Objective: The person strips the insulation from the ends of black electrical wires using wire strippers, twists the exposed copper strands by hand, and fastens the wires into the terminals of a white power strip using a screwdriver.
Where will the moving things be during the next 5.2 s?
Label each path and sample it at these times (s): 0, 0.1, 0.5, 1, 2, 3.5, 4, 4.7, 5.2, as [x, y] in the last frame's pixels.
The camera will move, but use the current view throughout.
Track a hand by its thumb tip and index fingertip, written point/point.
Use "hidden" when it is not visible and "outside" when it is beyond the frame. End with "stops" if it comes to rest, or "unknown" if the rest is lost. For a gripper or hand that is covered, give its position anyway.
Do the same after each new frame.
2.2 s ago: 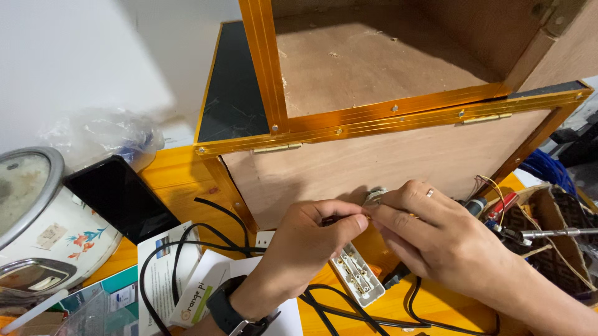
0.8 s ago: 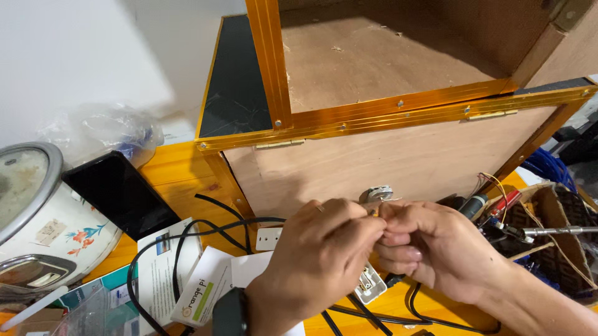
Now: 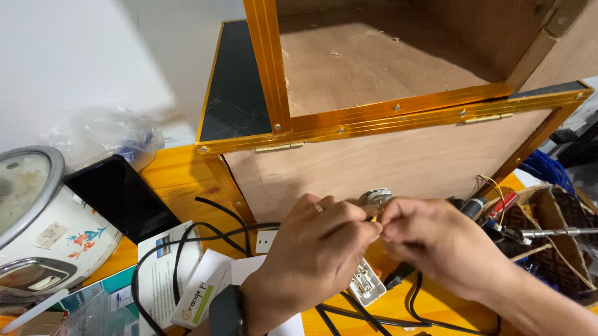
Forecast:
left hand: [365, 240]/[372, 232] [363, 237]/[370, 229] [362, 223]/[361, 213] [370, 240]/[376, 233] [345, 229]/[346, 211] [354, 232]/[357, 206] [352, 228]/[354, 203] [360, 236]/[348, 216] [359, 231]/[357, 228]
right hand: [389, 228]/[386, 231] [385, 225]/[381, 231] [385, 224]/[379, 208] [388, 223]/[385, 231] [389, 252]/[355, 212] [371, 252]/[364, 244] [363, 245]/[356, 237] [388, 239]/[379, 234] [376, 227]/[370, 223]

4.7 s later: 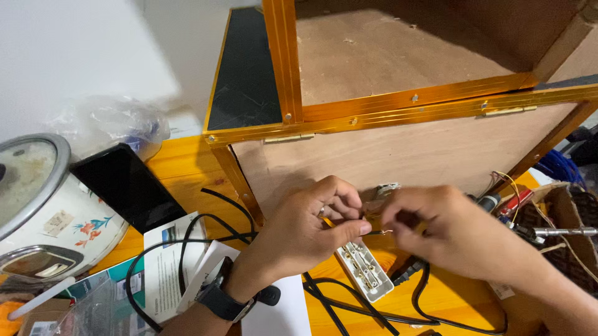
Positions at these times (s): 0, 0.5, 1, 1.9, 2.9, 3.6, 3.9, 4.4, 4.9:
left hand: [367, 230]/[355, 210] [367, 226]/[364, 222] [363, 219]/[359, 190] [363, 219]/[349, 203] [362, 228]/[358, 202] [362, 227]/[342, 209] [366, 230]/[353, 212] [364, 232]/[349, 208] [363, 234]/[347, 222]
right hand: [396, 233]/[386, 228] [384, 221]/[377, 217] [403, 202]/[388, 194] [381, 226]/[370, 207] [389, 234]/[371, 221] [383, 229]/[382, 216] [385, 232]/[385, 220] [383, 238]/[378, 227] [382, 241]/[379, 229]

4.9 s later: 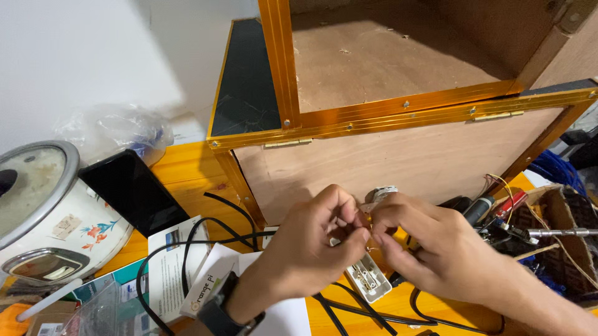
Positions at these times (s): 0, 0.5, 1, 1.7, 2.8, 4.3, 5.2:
open white power strip: [366, 275] [366, 275] [366, 275] [366, 275] [366, 275] [366, 275] [365, 257]
left hand: [364, 237]/[348, 224] [360, 236]/[344, 221] [373, 237]/[363, 238] [364, 226]/[335, 218] [364, 231]/[334, 215] [344, 227]/[332, 217] [344, 253]/[348, 248]
right hand: [383, 243]/[380, 231] [387, 254]/[379, 225] [382, 220]/[378, 228] [389, 241]/[378, 221] [389, 241]/[384, 221] [406, 270]/[362, 261] [383, 275]/[371, 246]

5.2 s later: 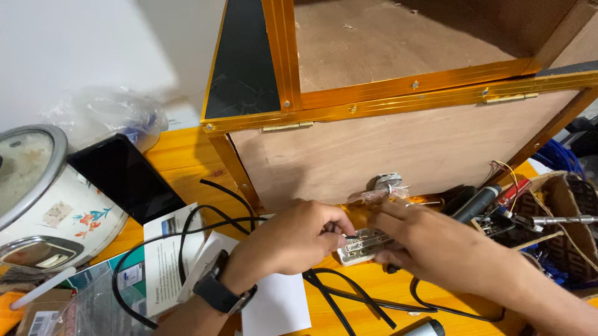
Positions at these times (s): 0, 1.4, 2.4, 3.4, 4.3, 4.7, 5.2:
open white power strip: [366, 245] [356, 237] [357, 233] [356, 233] [372, 234] stops
left hand: [344, 242]/[348, 237] [333, 247]/[334, 253] [333, 247]/[335, 245] [332, 248]/[337, 236] [336, 248]/[344, 249] stops
right hand: [383, 264]/[372, 234] [376, 260]/[356, 239] [376, 259]/[359, 235] [377, 264]/[363, 243] [435, 213]/[419, 198] [431, 212]/[420, 207] [427, 206]/[419, 208]

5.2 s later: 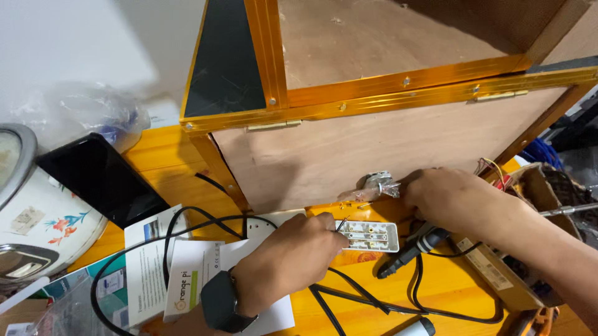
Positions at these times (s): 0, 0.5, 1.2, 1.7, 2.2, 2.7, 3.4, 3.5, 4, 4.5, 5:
black and orange screwdriver: hidden hidden hidden hidden [397, 202] [426, 187] [368, 193] [367, 195] [366, 200] stops
left hand: [325, 251]/[333, 252] [328, 249]/[335, 251] [328, 250]/[332, 253] [329, 251]/[339, 245] [335, 250]/[341, 249] [335, 248]/[344, 245] [332, 241]/[347, 242] [330, 241]/[347, 241] [332, 241]/[346, 241] [326, 242]/[341, 241] [326, 242]/[343, 243]
right hand: [420, 203]/[412, 206] [427, 205]/[428, 205] [436, 200]/[438, 201] [404, 225]/[391, 216] [433, 237]/[403, 199] [432, 215]/[425, 182] [368, 211]/[361, 164] [365, 214]/[360, 168] [364, 215]/[360, 176] [356, 221]/[366, 173] [362, 215]/[368, 187]

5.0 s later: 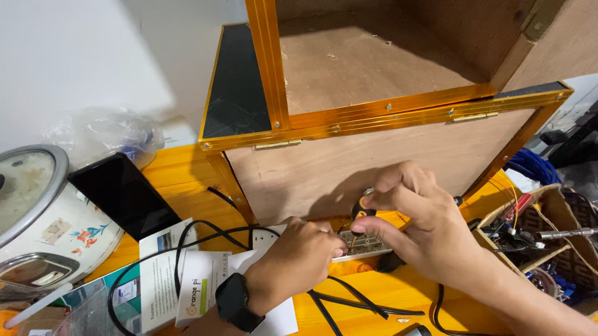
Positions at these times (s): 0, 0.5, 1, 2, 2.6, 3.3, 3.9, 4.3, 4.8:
left hand: [326, 254]/[342, 255] [333, 251]/[343, 252] [334, 254]/[342, 256] [334, 257]/[342, 257] [342, 267]/[344, 256] [343, 262]/[345, 255] [339, 263]/[344, 255] [341, 261]/[337, 250] [344, 260]/[346, 247]
right hand: [358, 226]/[362, 201] [381, 207]/[378, 192] [381, 212]/[383, 192] [355, 223]/[368, 202] [351, 222]/[363, 193] [371, 213]/[362, 203] [369, 229]/[361, 213] [362, 218]/[350, 204] [346, 221]/[350, 188]

